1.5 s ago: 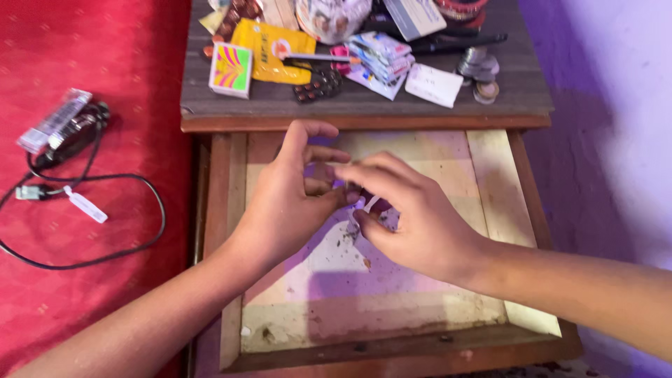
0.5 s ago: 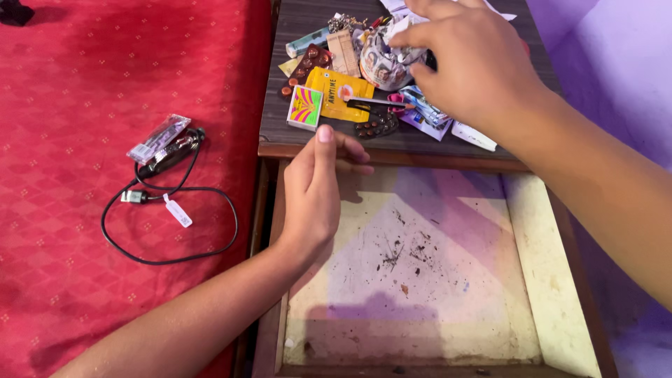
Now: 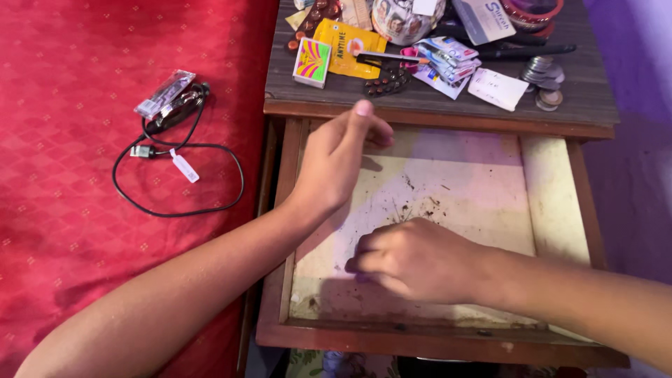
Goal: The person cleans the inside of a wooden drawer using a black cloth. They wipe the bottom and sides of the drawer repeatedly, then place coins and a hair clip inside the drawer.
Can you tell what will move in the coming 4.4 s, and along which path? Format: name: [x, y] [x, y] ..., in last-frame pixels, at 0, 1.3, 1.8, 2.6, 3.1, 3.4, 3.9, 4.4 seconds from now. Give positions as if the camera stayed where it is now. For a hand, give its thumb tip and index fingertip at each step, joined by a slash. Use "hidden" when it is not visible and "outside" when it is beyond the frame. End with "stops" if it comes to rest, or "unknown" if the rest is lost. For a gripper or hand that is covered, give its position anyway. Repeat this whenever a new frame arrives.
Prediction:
black cloth: hidden hidden hidden hidden [659, 173] [569, 205] [544, 212] [547, 279]
left hand: [363, 102]/[382, 132] [428, 219]/[408, 150] [464, 230]/[448, 151] [456, 221]/[435, 149] [411, 177]/[413, 144] [404, 210]/[393, 164] [332, 137]/[324, 124] [325, 94]/[325, 71]
right hand: [381, 281]/[365, 270] [548, 227]/[523, 221] [510, 171]/[509, 174] [518, 183]/[524, 178] [648, 187]/outside [563, 203]/[572, 163] [481, 252]/[491, 208] [452, 217]/[463, 204]

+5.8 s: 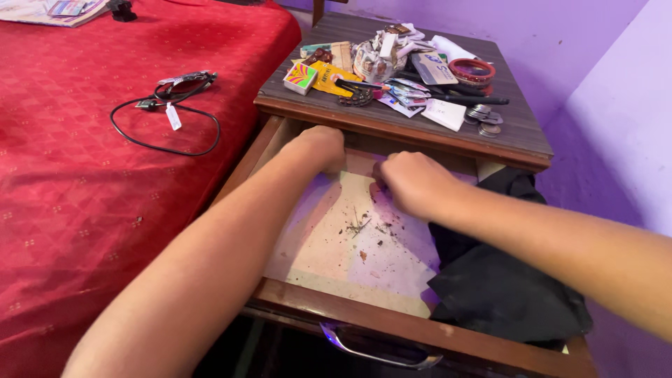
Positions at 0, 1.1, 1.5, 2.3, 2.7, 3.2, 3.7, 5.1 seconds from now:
black cloth: [504, 275] [504, 275] [504, 275] [494, 263] [502, 282] [469, 206] [446, 214] [471, 261]
folded white paper note: [444, 113] [458, 100] stops
left hand: [331, 167]/[330, 158] [440, 103]/[445, 89] [434, 99]/[432, 99] outside/[355, 329] [368, 243]/[359, 196] [356, 249]/[354, 198] [357, 249]/[359, 201] [344, 209]/[337, 161]
right hand: [388, 191]/[386, 186] [416, 222]/[408, 206] [484, 112]/[473, 81] [465, 274]/[498, 242] [455, 244]/[509, 245] [417, 144]/[454, 133] [401, 158]/[389, 130] [439, 177]/[446, 160]

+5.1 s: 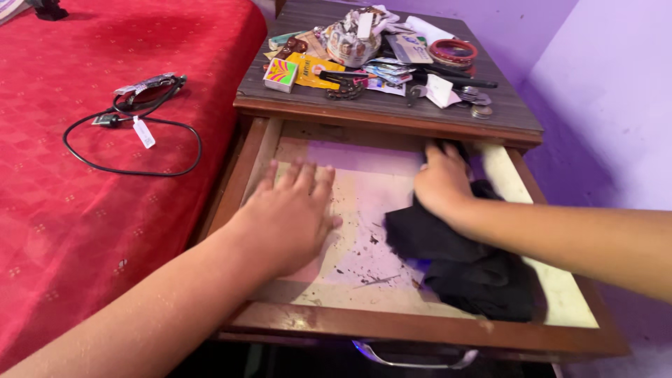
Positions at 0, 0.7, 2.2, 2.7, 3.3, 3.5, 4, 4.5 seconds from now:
black cloth: [467, 252] [428, 193] [369, 197] [407, 224] [359, 195] [362, 198] [381, 198] [401, 185]
left hand: [337, 218]/[322, 165] [335, 230]/[326, 177] [251, 114]/[258, 126] [247, 110]/[256, 132] [244, 113]/[250, 117] [274, 135]/[249, 121] [278, 189]/[254, 143] [279, 184]/[251, 144]
right hand: [423, 169]/[427, 150] [342, 141]/[334, 125] [295, 159]/[281, 148] [344, 158]/[319, 143] [288, 138]/[277, 126] [291, 151]/[275, 141] [379, 243]/[306, 190] [382, 155]/[336, 139]

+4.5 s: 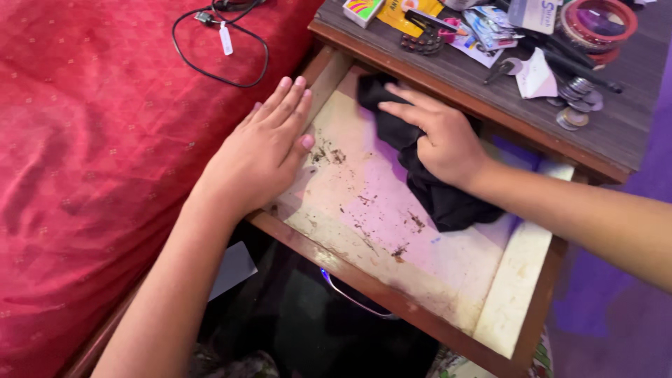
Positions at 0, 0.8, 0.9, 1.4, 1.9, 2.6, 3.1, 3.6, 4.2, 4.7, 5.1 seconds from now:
black cloth: [430, 168] [412, 201] [454, 205] [433, 139] [415, 167] [398, 182] [468, 211] [467, 193] [477, 168] [492, 157] [392, 104]
left hand: [308, 136]/[306, 92] [298, 130]/[301, 90] [300, 129]/[303, 89] [310, 132]/[304, 89] [306, 142]/[313, 93] [281, 128]/[304, 68] [282, 127]/[298, 70] [289, 125]/[295, 73] [280, 123]/[296, 71] [286, 142]/[317, 102] [282, 133]/[297, 81]
right hand: [428, 133]/[391, 103] [397, 152]/[373, 117] [442, 143]/[438, 93] [393, 63]/[394, 38] [387, 115]/[356, 102] [372, 163]/[320, 145] [482, 221]/[433, 180] [498, 247]/[455, 189] [478, 194]/[498, 176] [462, 109]/[475, 96] [368, 54]/[367, 29]

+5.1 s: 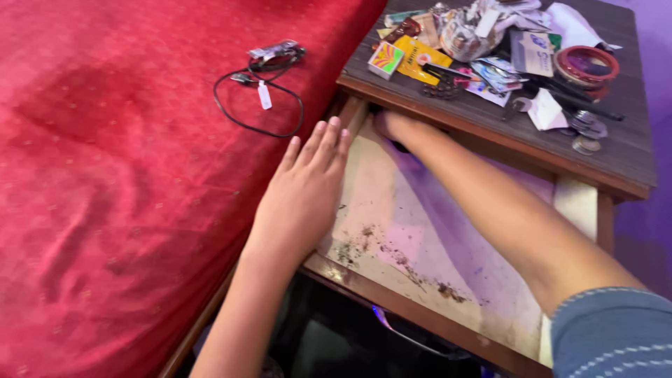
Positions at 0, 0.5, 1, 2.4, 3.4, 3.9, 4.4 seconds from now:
black cloth: [399, 142] [400, 144] [396, 118] [410, 159] [396, 183] [401, 159] [383, 164]
left hand: [329, 173]/[342, 126] [326, 174]/[337, 125] [319, 180]/[341, 119] [326, 178]/[343, 129] [346, 184]/[368, 129] [338, 181]/[342, 151] [338, 174]/[345, 151]
right hand: [374, 100]/[371, 79] [376, 160]/[370, 131] [378, 108]/[377, 94] [402, 165]/[386, 135] [383, 193]/[362, 165] [386, 153]/[384, 114] [350, 165]/[352, 134]

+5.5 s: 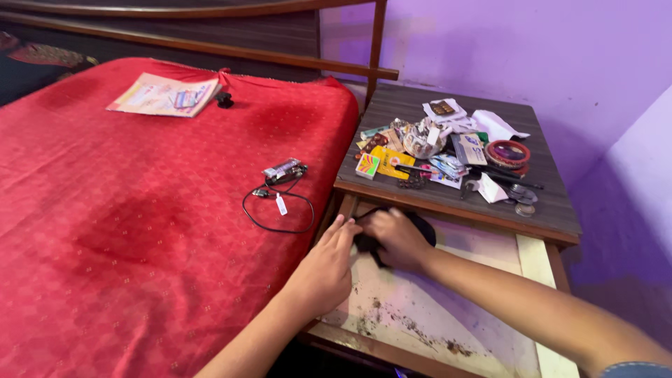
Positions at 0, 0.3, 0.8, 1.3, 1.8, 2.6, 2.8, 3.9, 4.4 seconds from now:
black cloth: [394, 233] [411, 235] [398, 261] [490, 254] [453, 262] [400, 222] [386, 218] [369, 295] [366, 291]
left hand: [342, 260]/[354, 226] [341, 261]/[352, 227] [355, 265]/[356, 228] [361, 267]/[362, 231] [360, 272]/[360, 231] [347, 267]/[355, 232] [347, 261]/[355, 225] [339, 248]/[353, 219] [344, 246]/[355, 218]
right hand: [377, 251]/[361, 233] [407, 241]/[383, 221] [403, 296]/[366, 270] [463, 235]/[478, 230] [453, 251]/[438, 224] [386, 206]/[384, 191] [373, 211]/[368, 196] [376, 318]/[339, 305] [367, 315]/[335, 298]

